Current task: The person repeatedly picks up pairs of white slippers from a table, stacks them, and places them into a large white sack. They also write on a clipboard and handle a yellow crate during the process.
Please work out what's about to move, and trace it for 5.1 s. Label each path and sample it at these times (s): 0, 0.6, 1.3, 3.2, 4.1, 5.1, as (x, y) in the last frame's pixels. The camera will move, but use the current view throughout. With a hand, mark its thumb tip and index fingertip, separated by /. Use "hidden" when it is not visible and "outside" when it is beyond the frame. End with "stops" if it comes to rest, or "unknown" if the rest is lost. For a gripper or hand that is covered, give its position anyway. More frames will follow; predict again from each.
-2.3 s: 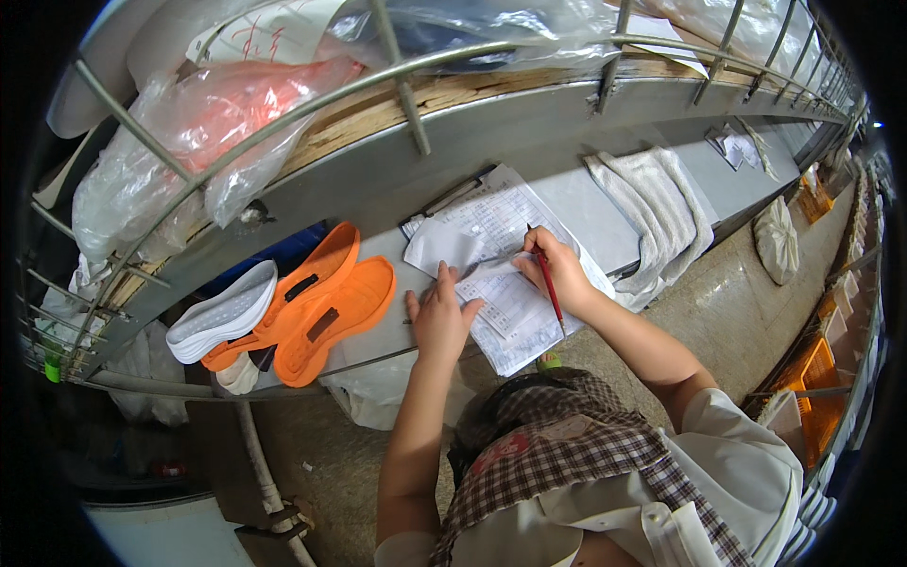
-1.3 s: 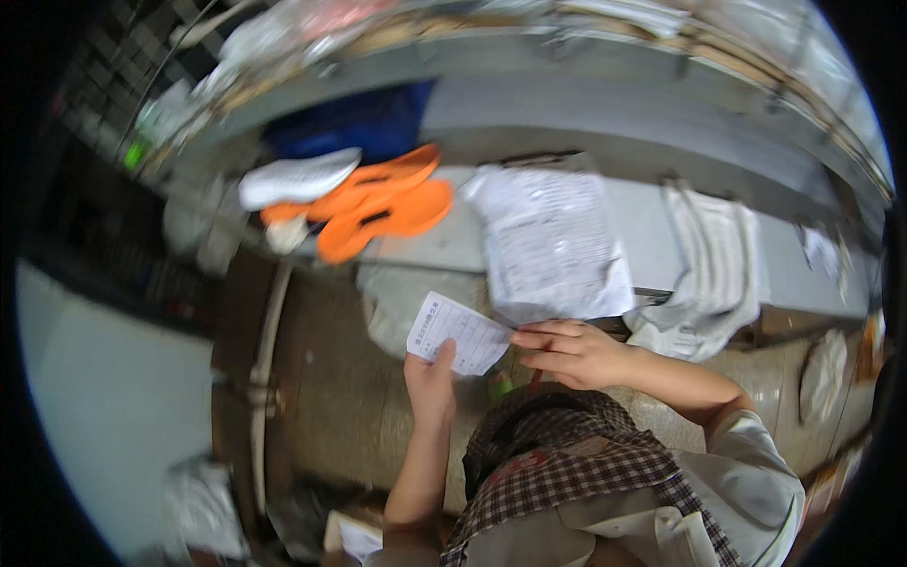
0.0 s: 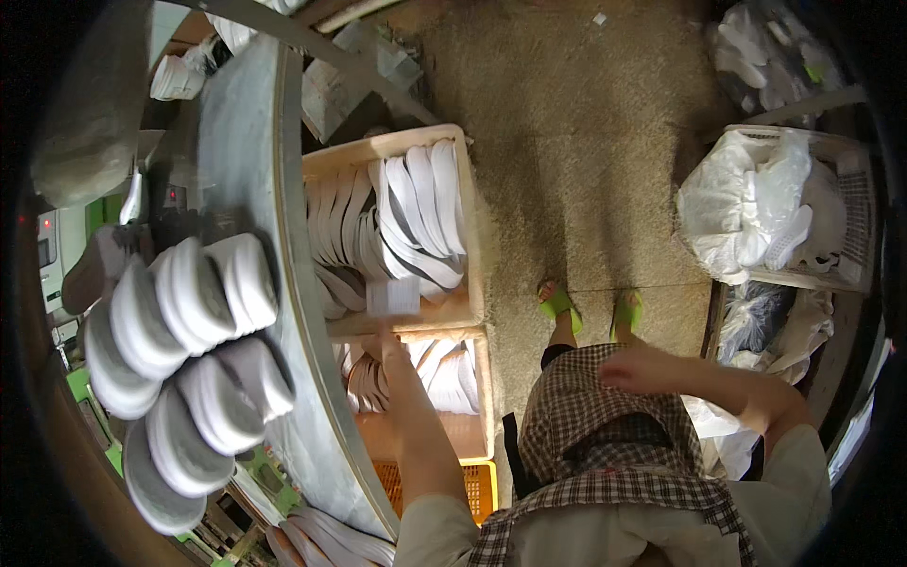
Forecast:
large white woven sack: (390, 230) (373, 232) (384, 223) (386, 254) (433, 268) (823, 170)
left hand: (384, 326)/(383, 330) (474, 313)/(492, 307) (490, 310)/(507, 326) (295, 313)/(282, 321) (363, 390)/(369, 374) (616, 411)/(579, 347)
right hand: (608, 384)/(605, 376) (466, 156)/(461, 169) (479, 125)/(476, 132) (464, 199)/(469, 184) (512, 262)/(512, 264) unknown

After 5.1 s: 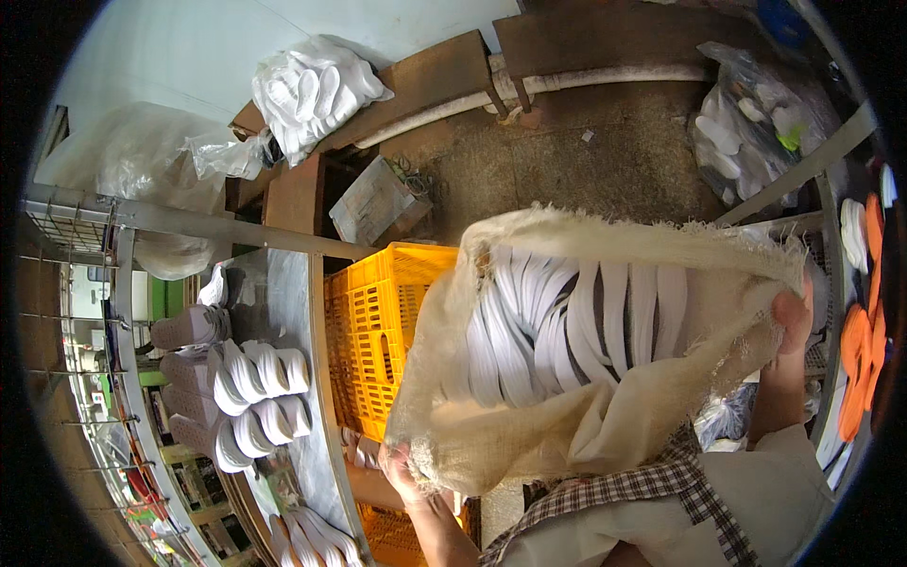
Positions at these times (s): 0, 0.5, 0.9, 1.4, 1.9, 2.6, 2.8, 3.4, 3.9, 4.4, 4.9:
large white woven sack: (581, 347) (570, 352) (561, 372) (613, 416) (596, 305) (595, 289) (598, 295) (582, 291) (574, 276) stops
left hand: (403, 452)/(405, 425) (383, 515)/(394, 491) (417, 565)/outside (456, 531)/(458, 527) (410, 380)/(414, 364) (496, 342)/(491, 354) (511, 364)/(506, 371) (519, 384)/(512, 379) (484, 421)/(471, 400) (287, 476)/(283, 476) (259, 427)/(262, 408)
right hand: (764, 286)/(762, 250) (767, 282)/(762, 257) (771, 302)/(765, 281) (786, 454)/(786, 423) (778, 325)/(767, 307) (735, 260)/(735, 269) (741, 256)/(749, 257) (622, 347)/(618, 336) (634, 345)/(635, 339) (295, 329)/(295, 325) (252, 328)/(261, 343)

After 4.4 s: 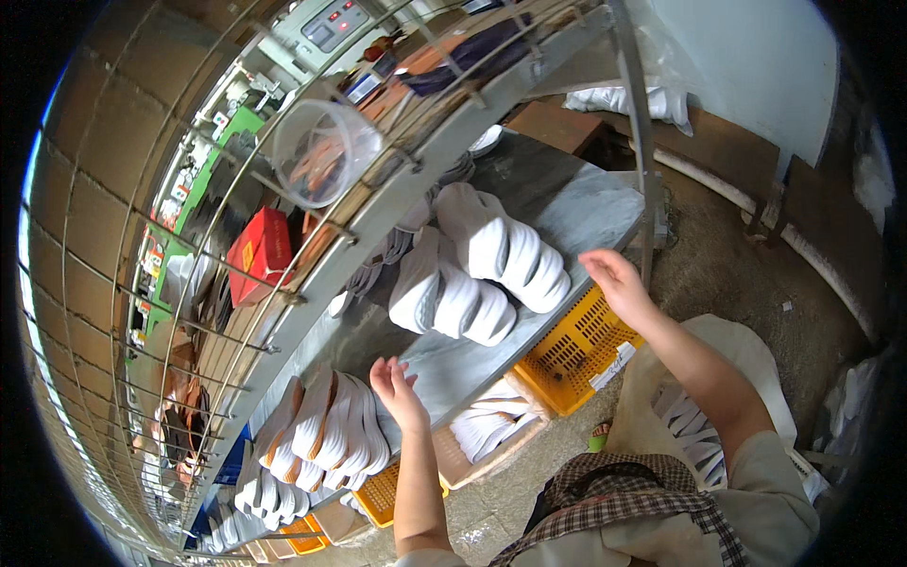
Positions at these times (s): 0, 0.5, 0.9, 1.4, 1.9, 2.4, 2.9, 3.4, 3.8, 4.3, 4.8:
double stack of white shoe soles: (475, 269) (479, 273) (475, 297) (451, 306) stops
stack of white shoe soles: (456, 170) (456, 170) (456, 170) (456, 170) (456, 170) (438, 141) (543, 181) (652, 282) (724, 332) (827, 409) (841, 443)
left hand: (398, 364)/(388, 358) (418, 297)/(438, 283) (435, 289)/(455, 273) (557, 393)/(555, 389) (494, 183)/(478, 180) (466, 190)/(446, 192) (542, 236)/(516, 239) (585, 378)/(574, 357) (585, 323)/(579, 299) (725, 332)/(737, 330) (751, 349)/(767, 349)
right hand: (589, 264)/(582, 258) (521, 213)/(504, 230) (513, 240)/(504, 260) (597, 282)/(594, 279) (692, 483)/(694, 485) (687, 523)/(687, 527) (687, 338)/(683, 327) (624, 284)/(589, 287) (678, 324)/(638, 332) (763, 374)/(715, 388) (780, 393)/(738, 404)

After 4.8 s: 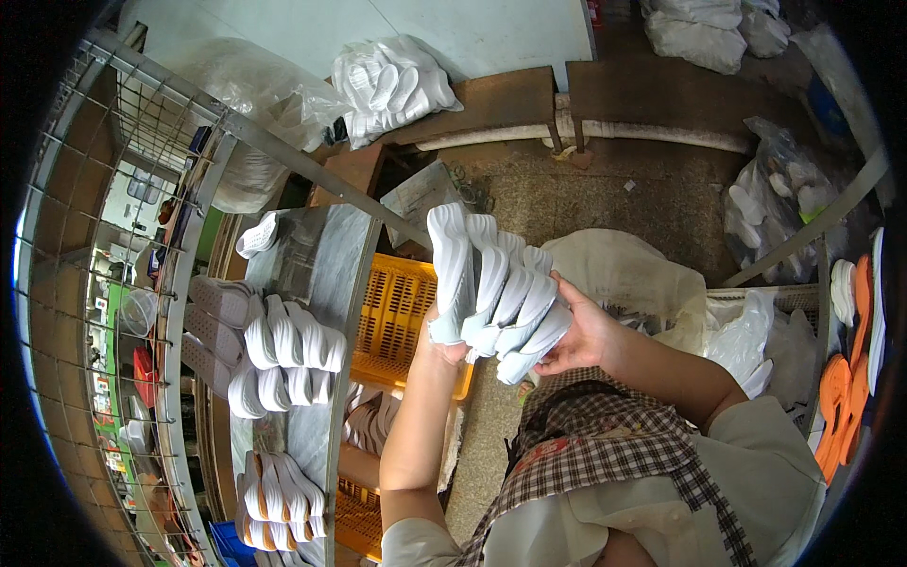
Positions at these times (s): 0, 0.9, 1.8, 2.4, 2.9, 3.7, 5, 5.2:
stack of white shoe soles: (493, 293) (517, 261) (583, 301) (606, 278) (606, 283) (588, 277) (603, 321) (607, 315)
left hand: (453, 267)/(483, 254) (460, 282)/(473, 269) (517, 310)/(536, 298) (505, 289)/(522, 280) (487, 309)/(501, 301) (483, 298)/(494, 293) (554, 340)/(561, 341) (581, 345)/(573, 335)
right hand: (556, 273)/(518, 308) (563, 317)/(569, 258) (611, 254)/(597, 223) (665, 293)/(636, 241) (644, 312)/(610, 284) (634, 323)/(605, 298) (621, 340)/(613, 337) (630, 308)/(622, 305)

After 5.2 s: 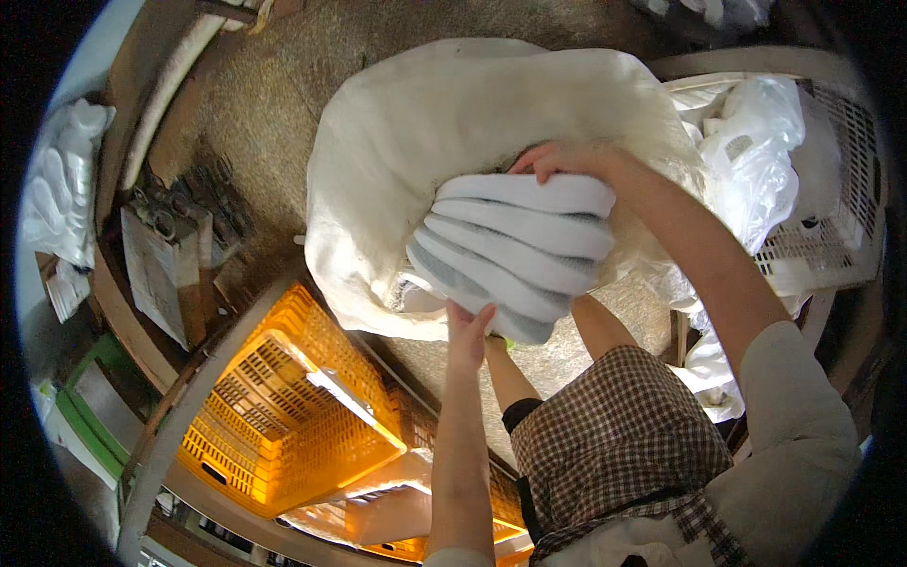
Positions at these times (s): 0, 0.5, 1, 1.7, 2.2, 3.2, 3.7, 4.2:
large white woven sack: (489, 170) (458, 179) (451, 187) (455, 163) stops
stack of white shoe soles: (510, 252) (498, 227) (490, 233) (494, 269) stops
left hand: (492, 304)/(465, 282) (533, 273)/(501, 264) (509, 255)/(479, 241) (390, 508)/(379, 493) outside outside outside outside
right hand: (538, 186)/(513, 179) (461, 106)/(471, 87) (424, 29)/(428, 7) (556, 379)/(546, 366) outside (201, 551)/(203, 549) (168, 521)/(167, 518) outside

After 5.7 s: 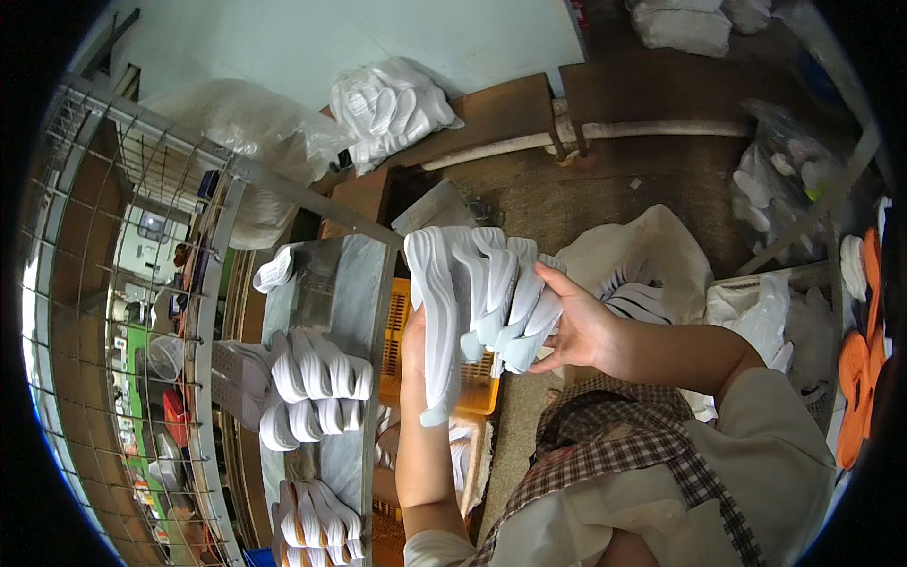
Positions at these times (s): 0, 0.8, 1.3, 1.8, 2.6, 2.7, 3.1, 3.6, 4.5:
stack of white shoe soles: (482, 305) (531, 290) (515, 239) (532, 222) (601, 330) (596, 336) (601, 375) (631, 297) (640, 293)
left hand: (430, 300)/(446, 292) (478, 273)/(488, 258) (463, 265)/(482, 248) (478, 249)/(500, 236) (544, 321)/(570, 317) (553, 334)/(573, 330) (570, 363)/(582, 370) (605, 286)/(606, 288) (551, 398)/(544, 389)
right hand: (541, 261)/(519, 295) (598, 247)/(570, 275) (597, 298)/(605, 245) (610, 319)/(624, 230) (667, 305)/(648, 290) (665, 315)/(648, 303) (629, 371)/(633, 359) (646, 278)/(655, 274) (696, 310)/(699, 308)

